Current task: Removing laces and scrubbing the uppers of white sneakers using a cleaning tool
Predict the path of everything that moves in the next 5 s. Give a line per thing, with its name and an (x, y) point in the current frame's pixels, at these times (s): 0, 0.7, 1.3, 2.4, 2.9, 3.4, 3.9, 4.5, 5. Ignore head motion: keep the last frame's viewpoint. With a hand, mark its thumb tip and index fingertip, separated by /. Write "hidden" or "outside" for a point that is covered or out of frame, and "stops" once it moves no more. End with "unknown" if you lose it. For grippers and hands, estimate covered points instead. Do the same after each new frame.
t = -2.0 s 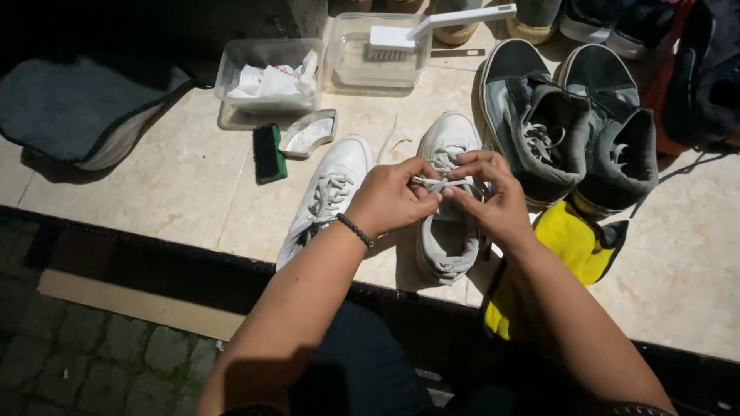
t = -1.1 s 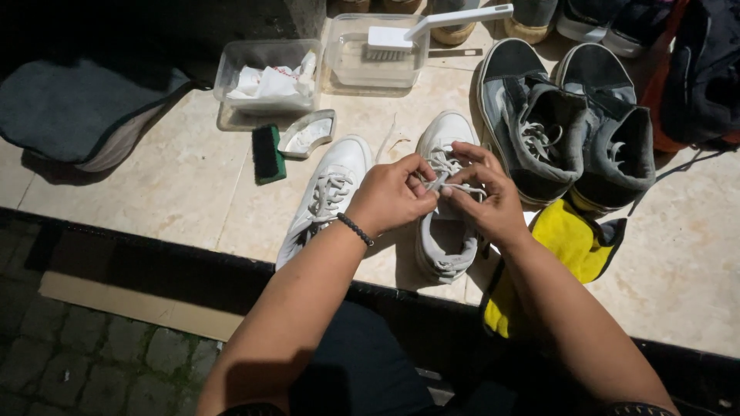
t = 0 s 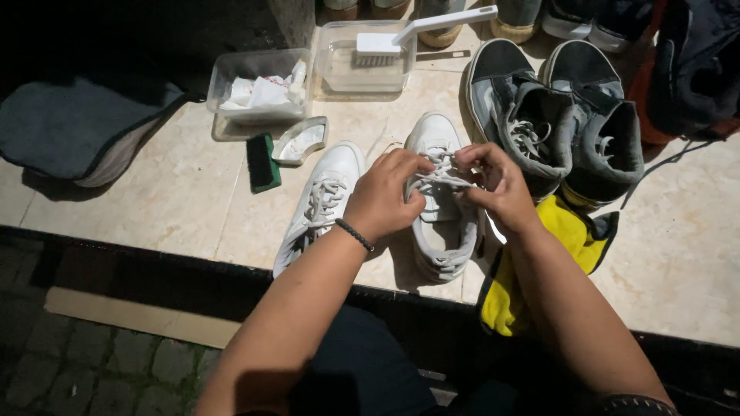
white shoelace: (443, 176) (444, 173) (439, 174) (428, 168) (442, 170) (429, 165) (436, 170) stops
left hand: (415, 194)/(430, 171) (432, 186)/(436, 174) (440, 190)/(433, 174) (381, 141)/(370, 125) (441, 188)/(439, 178) (384, 148)/(389, 152) (437, 180)/(436, 162) (409, 153)/(409, 157) (416, 190)/(417, 175)
right hand: (458, 195)/(465, 160) (454, 184)/(460, 172) stops

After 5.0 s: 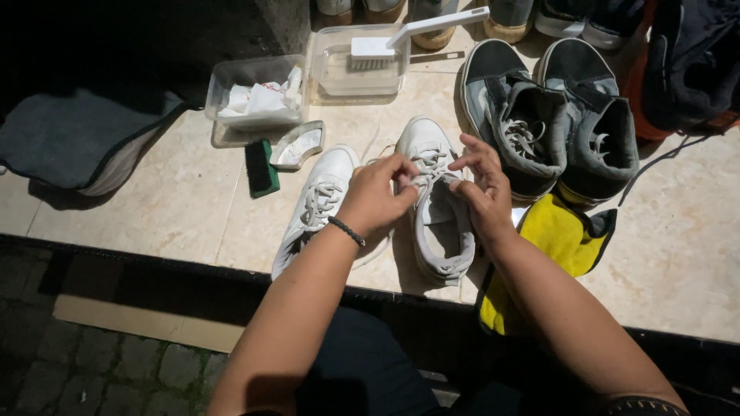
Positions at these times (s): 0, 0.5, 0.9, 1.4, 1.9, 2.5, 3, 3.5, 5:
left hand: (411, 192)/(412, 177) (421, 179)/(419, 175) (436, 202)/(423, 176) (419, 197)/(417, 170) (428, 200)/(420, 179) (425, 188)/(413, 183) (422, 189)/(413, 187) (420, 186)/(413, 185) (428, 192)/(414, 186)
right hand: (452, 184)/(454, 169) (434, 193)/(438, 169) (432, 195)/(435, 177) (437, 186)/(438, 179) (438, 192)/(442, 183) (430, 189)/(435, 176) (427, 187)/(438, 159) (515, 140)/(520, 142) (438, 180)/(440, 176)

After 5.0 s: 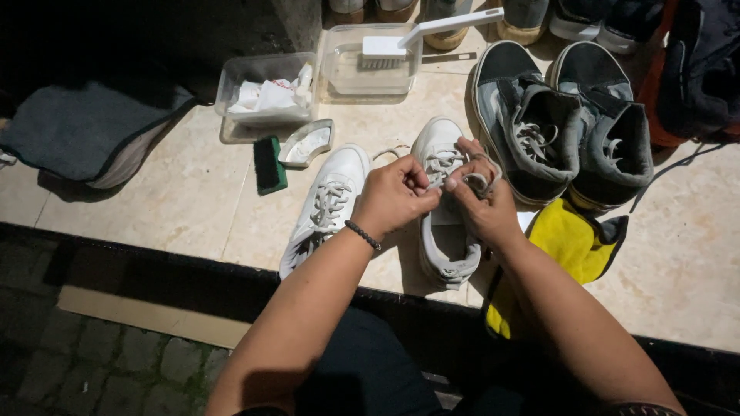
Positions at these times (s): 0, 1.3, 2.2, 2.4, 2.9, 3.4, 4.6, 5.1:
white shoelace: (446, 173) (455, 174) (472, 174) (471, 173) (457, 173) (455, 176) (443, 179) (447, 174)
left hand: (437, 194)/(423, 187) (443, 190)/(442, 163) (443, 197)/(451, 180) (445, 201)/(440, 193) (424, 167)/(426, 158) (437, 174)/(428, 175) (447, 190)/(447, 157) (450, 197)/(435, 173)
right hand: (447, 181)/(449, 178) (467, 196)/(466, 159) (473, 183)/(488, 164) (472, 181)/(487, 163) (471, 183)/(480, 162) (506, 150)/(490, 163) (456, 199)/(468, 193) (462, 191)/(472, 192)

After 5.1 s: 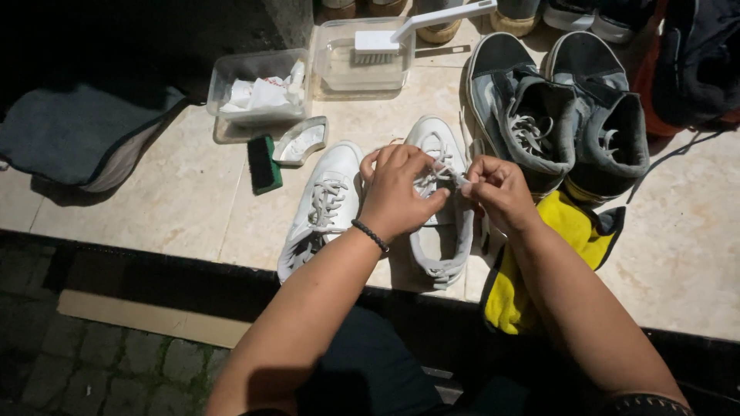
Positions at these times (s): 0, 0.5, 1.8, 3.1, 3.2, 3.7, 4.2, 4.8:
white shoelace: (443, 170) (448, 172) (441, 172) (428, 169) (431, 165) (448, 169) (448, 166) (455, 168)
left hand: (446, 193)/(431, 169) (447, 180)/(440, 177) (436, 185)/(428, 180) (427, 194)/(409, 192) (419, 189)/(405, 188) (426, 192)/(410, 190) (417, 187)/(405, 188) (418, 188)/(405, 188)
right hand: (458, 187)/(468, 188) (462, 192)/(469, 188) (464, 187)/(470, 184) (432, 195)/(432, 188) (453, 178)/(452, 180) (495, 153)/(495, 163) (527, 143)/(517, 152) (643, 115)/(610, 147)

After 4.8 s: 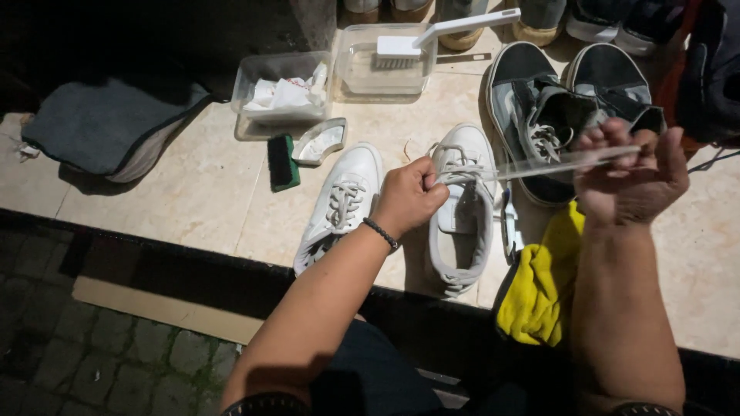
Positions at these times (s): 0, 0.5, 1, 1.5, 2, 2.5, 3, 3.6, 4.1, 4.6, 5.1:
white shoelace: (476, 172) (458, 170) (448, 174) (458, 172) (464, 178) (463, 176) (461, 177) (465, 179) stops
left hand: (438, 190)/(425, 190) (438, 179)/(443, 173) (418, 159)/(406, 149) (448, 197)/(442, 179) (448, 195)/(442, 184) (450, 184)/(450, 173) (450, 181)/(452, 173) (466, 203)/(461, 172) (446, 195)/(461, 178) (444, 182)/(449, 177) (453, 180)/(456, 179)
right hand: (673, 126)/(637, 156) (458, 201)/(466, 170) (460, 197)/(460, 185) (472, 188)/(471, 181) (521, 153)/(529, 145) (476, 180)/(478, 180) (473, 189)/(473, 179) (463, 215)/(481, 155) (491, 199)/(490, 159) (492, 200)/(488, 164) (485, 200)/(484, 164)

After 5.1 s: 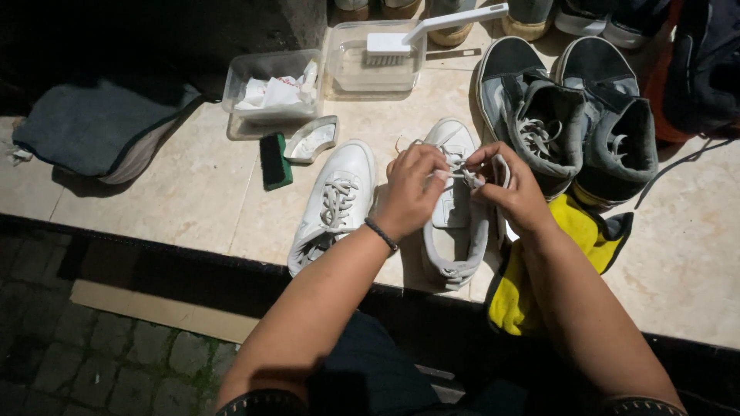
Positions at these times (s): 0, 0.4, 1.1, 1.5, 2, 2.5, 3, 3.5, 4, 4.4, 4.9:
white shoelace: (458, 171) (452, 174) (457, 171) (433, 167) (452, 172) (438, 168) (455, 178) (452, 172) (429, 168) (444, 173) (441, 170)
left hand: (443, 174)/(446, 173) (451, 177)/(442, 164) (451, 186)/(445, 184) (365, 138)/(361, 144) (448, 177)/(441, 172) (393, 157)/(396, 129) (461, 184)/(456, 172) (438, 171)/(437, 169) (345, 139)/(340, 133) (443, 178)/(438, 170) (428, 175)/(421, 167)
right hand: (475, 194)/(473, 158) (460, 193)/(462, 161) (469, 178)/(486, 157) (472, 173)/(497, 148) (465, 177)/(507, 134) (470, 175)/(511, 133) (468, 177)/(505, 133) (470, 177)/(508, 132) (470, 176)/(503, 137) stops

